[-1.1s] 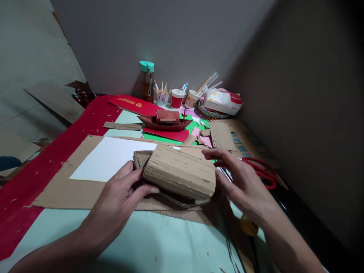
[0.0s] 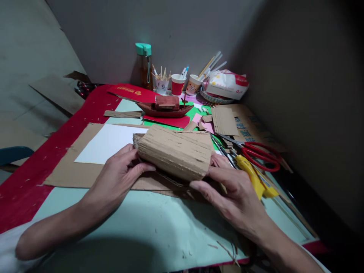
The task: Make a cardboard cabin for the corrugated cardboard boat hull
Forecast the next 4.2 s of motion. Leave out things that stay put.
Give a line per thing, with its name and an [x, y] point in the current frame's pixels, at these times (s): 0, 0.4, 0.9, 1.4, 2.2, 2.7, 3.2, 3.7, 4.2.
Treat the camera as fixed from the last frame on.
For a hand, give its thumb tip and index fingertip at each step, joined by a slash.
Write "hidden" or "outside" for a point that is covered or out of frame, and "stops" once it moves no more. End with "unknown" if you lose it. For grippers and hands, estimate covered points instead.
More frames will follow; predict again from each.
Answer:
rectangular cardboard sheet: [175, 152] [179, 153] [180, 154] [176, 148] [168, 145] [174, 149] [185, 154] hidden hidden
corrugated cardboard boat hull: [169, 176] [166, 176] [161, 175] [164, 172] [187, 174] [188, 164] stops
left hand: [154, 161]/[153, 166] [155, 168]/[154, 169] [148, 169]/[154, 170] [152, 161]/[156, 164] [153, 162]/[153, 160] [149, 163]/[151, 155] [142, 158]/[144, 148] unknown
right hand: [189, 183]/[197, 190] [186, 183]/[195, 187] [187, 181]/[191, 185] [189, 173]/[194, 176] [220, 148]/[212, 137] [211, 141]/[193, 134] [248, 137]/[242, 114] unknown

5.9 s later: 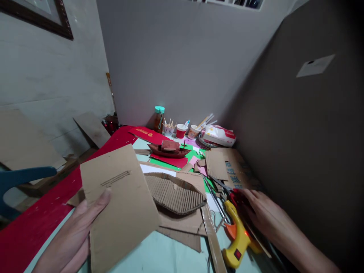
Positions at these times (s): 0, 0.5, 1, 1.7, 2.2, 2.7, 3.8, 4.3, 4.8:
rectangular cardboard sheet: [119, 203] [128, 204] [137, 225] [131, 233] [140, 246] [140, 256] outside outside outside
red-handled scissors: [236, 197] [285, 211] outside outside outside outside outside outside outside
left hand: [117, 190]/[114, 183] [132, 206]/[124, 180] [143, 237]/[133, 196] [144, 256]/[133, 204] [153, 264]/[143, 213] outside/[143, 215] outside/[141, 228] outside/[144, 243] outside/[143, 249]
right hand: [244, 201]/[237, 196] [270, 220]/[264, 193] outside/[194, 269] outside outside outside outside outside outside

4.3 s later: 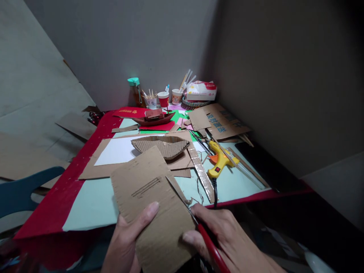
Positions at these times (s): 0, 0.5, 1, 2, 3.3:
rectangular cardboard sheet: [154, 209] [157, 214] [152, 212] [156, 216] [154, 201]
red-handled scissors: [200, 227] [200, 227] [192, 227] [196, 218] [202, 182]
left hand: [160, 200]/[146, 183] [164, 210]/[147, 187] [150, 200]/[135, 188] [154, 205]/[143, 190] [152, 190]/[142, 178]
right hand: [183, 234]/[184, 233] [183, 231]/[183, 228] [175, 241]/[177, 225] [174, 217]/[186, 232] [179, 175]/[190, 192]

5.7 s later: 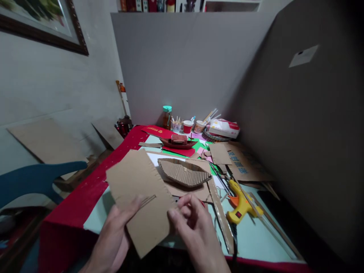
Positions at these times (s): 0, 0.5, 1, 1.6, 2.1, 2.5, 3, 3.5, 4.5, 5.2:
rectangular cardboard sheet: [142, 199] [134, 201] [138, 191] [141, 186] [141, 186] [142, 190] [141, 193] [146, 207] [147, 224] [152, 231]
red-handled scissors: [189, 226] [181, 211] [183, 225] [189, 252] [188, 253] [187, 255] [187, 255] [188, 255] [186, 261] [190, 261]
left hand: [141, 198]/[140, 184] [138, 195]/[135, 179] [141, 189]/[136, 170] [143, 187]/[138, 173] [144, 186]/[141, 172] [145, 191]/[142, 174] [143, 192]/[141, 178] [150, 201]/[144, 184] [153, 214]/[143, 192] [148, 200]/[151, 192]
right hand: [177, 202]/[182, 211] [192, 223]/[182, 206] unknown

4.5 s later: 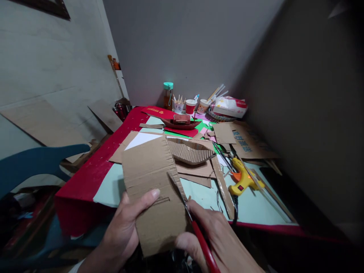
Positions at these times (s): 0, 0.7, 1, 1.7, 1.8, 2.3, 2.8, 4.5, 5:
rectangular cardboard sheet: [154, 196] [158, 201] [160, 203] [161, 207] [164, 209] [167, 208] [170, 209] [131, 174] [154, 158]
red-handled scissors: [195, 225] [196, 225] [197, 217] [196, 217] [197, 215] [199, 210] [199, 202] [192, 179] [192, 179]
left hand: [160, 187]/[147, 169] [153, 175]/[155, 168] [163, 178]/[154, 162] [167, 187]/[151, 170] [169, 191]/[152, 174] [169, 192]/[160, 178] [170, 196]/[163, 183] [138, 165]/[129, 155] unknown
right hand: [180, 245]/[176, 222] [179, 224]/[184, 231] [177, 225]/[179, 217] [178, 220]/[178, 215] [181, 220]/[178, 203] [178, 207]/[179, 211] [179, 198]/[180, 208] unknown

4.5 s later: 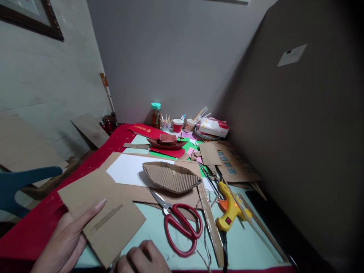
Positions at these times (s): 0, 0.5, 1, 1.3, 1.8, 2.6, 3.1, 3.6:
rectangular cardboard sheet: [102, 212] [132, 192] [163, 170] [182, 156] [173, 163] [170, 175] [170, 180] [170, 182]
corrugated cardboard boat hull: [171, 178] [171, 178] [171, 178] [171, 178] [171, 178] [173, 191] [168, 193] [166, 193]

